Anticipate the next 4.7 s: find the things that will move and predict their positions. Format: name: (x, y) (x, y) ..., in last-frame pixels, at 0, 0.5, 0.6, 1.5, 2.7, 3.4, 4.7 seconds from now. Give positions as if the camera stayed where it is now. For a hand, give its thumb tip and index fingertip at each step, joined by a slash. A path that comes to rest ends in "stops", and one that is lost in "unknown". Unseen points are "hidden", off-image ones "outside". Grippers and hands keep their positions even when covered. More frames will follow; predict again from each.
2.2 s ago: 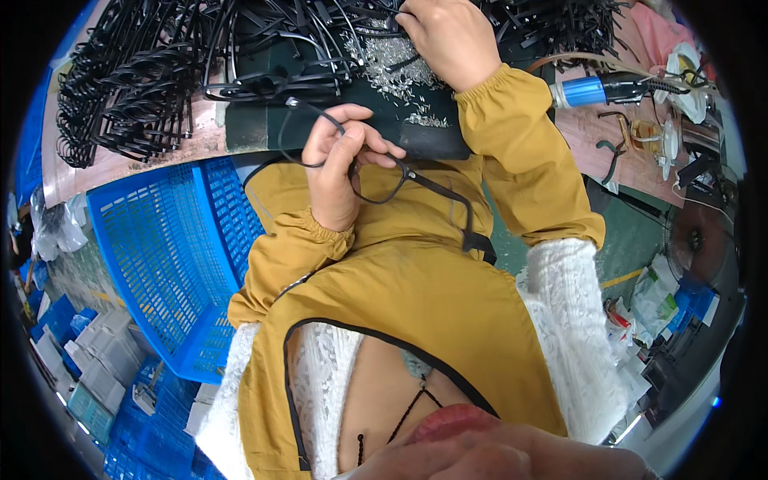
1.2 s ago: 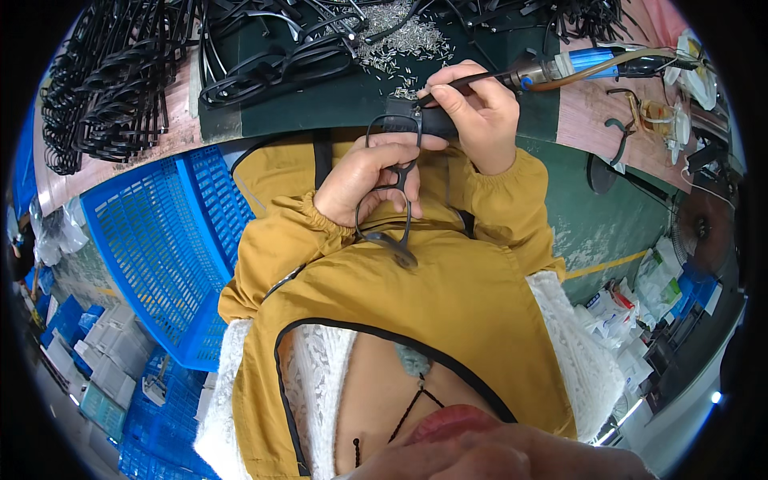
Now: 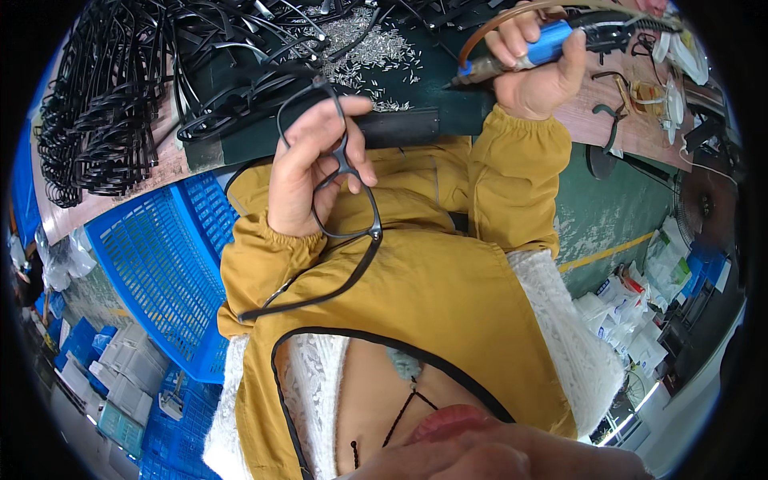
blue and black electric screwdriver: (552, 42) (531, 26) (525, 24) (505, 94) (481, 51) (565, 52) (567, 59)
black eyeglass frame: (340, 157) (396, 200) (404, 204) (399, 200) (378, 201) (174, 210) hidden
black eyeglass temple arm: (258, 76) (318, 103) (334, 100) (332, 102) (453, 173) hidden hidden
left hand: (331, 118)/(363, 99) (398, 163)/(403, 159) (408, 166)/(411, 167) (405, 157)/(422, 156) (387, 182)/(402, 163) (205, 199)/(151, 185) (214, 89)/(220, 106)
right hand: (591, 18)/outside outside outside (548, 109)/(480, 78) (510, 16)/(473, 17) (585, 41)/(559, 22) (473, 12)/(476, 3)

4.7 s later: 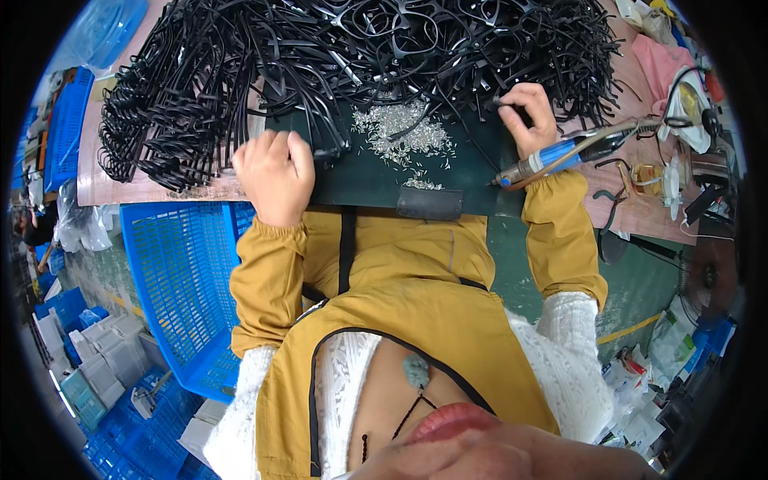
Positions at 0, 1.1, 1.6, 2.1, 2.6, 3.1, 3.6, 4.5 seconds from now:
black eyeglass frame: hidden hidden (410, 166) (380, 235) (379, 232) (343, 203) (377, 231) (403, 247)
black eyeglass temple arm: (504, 103) (551, 101) (517, 222) (479, 169) (465, 178) (430, 251) (410, 317) (389, 288)
black eyeglass temple arm: hidden hidden hidden hidden hidden hidden (457, 194) (468, 167)
stack of assembled black eyeglass frames: (322, 154) (291, 157) stops
right hand: (502, 109)/(505, 102) (552, 143)/(554, 121) (482, 209)/(478, 209) (430, 181)/(429, 174) (428, 189)/(423, 178) outside (451, 183)/(437, 165) (429, 184)/(431, 177)

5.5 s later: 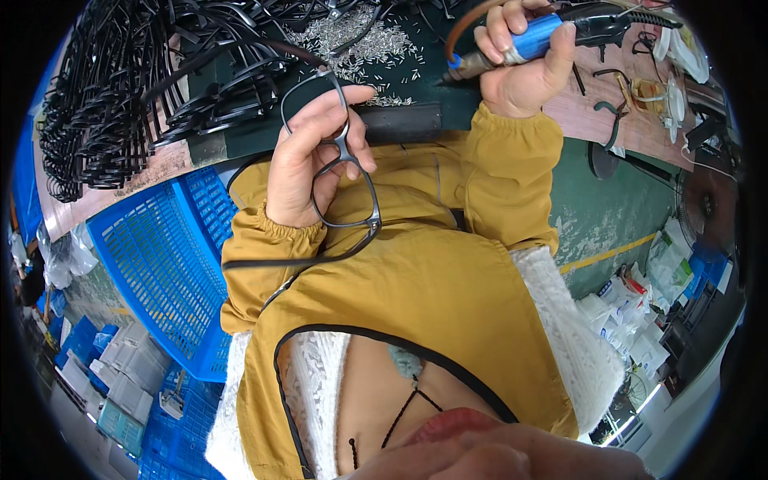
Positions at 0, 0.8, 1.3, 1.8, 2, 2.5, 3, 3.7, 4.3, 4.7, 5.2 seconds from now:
blue and black electric screwdriver: (544, 36) (515, 89) (522, 95) (543, 55) (525, 29) (493, 48) (467, 39) (550, 48) (555, 28) (543, 17) (563, 47)
black eyeglass frame: (342, 146) (402, 192) (404, 192) (389, 193) (353, 137) (376, 191) (372, 190) hidden hidden hidden hidden
black eyeglass temple arm: (310, 260) (316, 217) (316, 218) (314, 230) (364, 224) (457, 162) (452, 171) hidden hidden hidden hidden
black eyeglass temple arm: (240, 43) (342, 91) (347, 85) (319, 79) (279, 40) (430, 284) (429, 283) hidden hidden hidden hidden
stack of assembled black eyeglass frames: (222, 106) (222, 106) (222, 106) (222, 106) (222, 106) (222, 106) (222, 106) (215, 114) (87, 71) (125, 9) hidden
left hand: (334, 109)/(368, 95) (408, 149)/(426, 149) (408, 146)/(427, 147) (380, 138)/(414, 138) (348, 140)/(371, 87) (381, 172)/(400, 151) (387, 164)/(395, 155) (170, 144)/(111, 137) unknown
right hand: (577, 12)/outside (537, 98)/(502, 66) (548, 97)/(506, 63) (586, 43)/(535, 18) outside (535, 27)/(470, 2) (505, 14)/(464, 16) (570, 43)/(544, 29) (552, 30)/(531, 14) (586, 34)/outside (565, 54)/(569, 42)

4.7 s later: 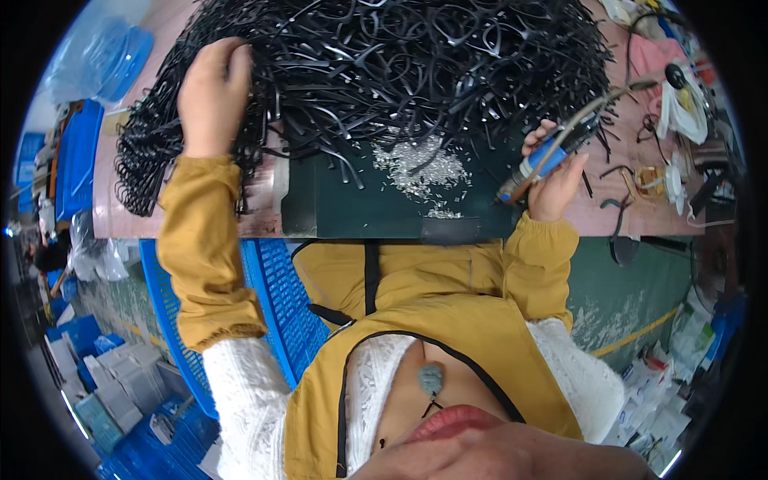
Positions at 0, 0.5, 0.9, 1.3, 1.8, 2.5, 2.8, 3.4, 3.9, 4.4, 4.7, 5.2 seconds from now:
blue and black electric screwdriver: (552, 154) (563, 176) stops
black eyeglass frame: hidden hidden hidden (360, 150) (407, 257) (421, 270) (419, 266) (359, 234) (421, 272) (433, 277) (433, 275) (421, 251)
black eyeglass temple arm: hidden hidden (605, 233) (494, 203) (513, 206) (496, 210) (498, 206) (441, 265) (430, 334) (466, 335) (459, 301) (395, 307)
black eyeglass temple arm: hidden hidden hidden hidden hidden hidden hidden hidden (482, 207) (471, 202) (462, 196) (411, 177)
left hand: (250, 51)/(240, 44) (440, 26)/outside (337, 33)/(326, 33) (336, 124)/(358, 135) (429, 265)/(403, 235) (449, 275)/(428, 251) (447, 274)/(427, 248) (341, 210)/(370, 207) (424, 246)/(448, 251) (441, 252)/(460, 252) (437, 249)/(460, 249) (423, 221)/(437, 204)
right hand: (588, 151)/(547, 121) (580, 159)/(584, 148) (620, 200)/(611, 196) (479, 205)/(469, 204) (472, 208)/(470, 199) (451, 212)/(452, 208) (453, 216)/(454, 209) (338, 59)/(348, 59) (461, 215)/(466, 208) (450, 218)/(453, 212) (450, 221)/(451, 213) (593, 170)/(570, 137)

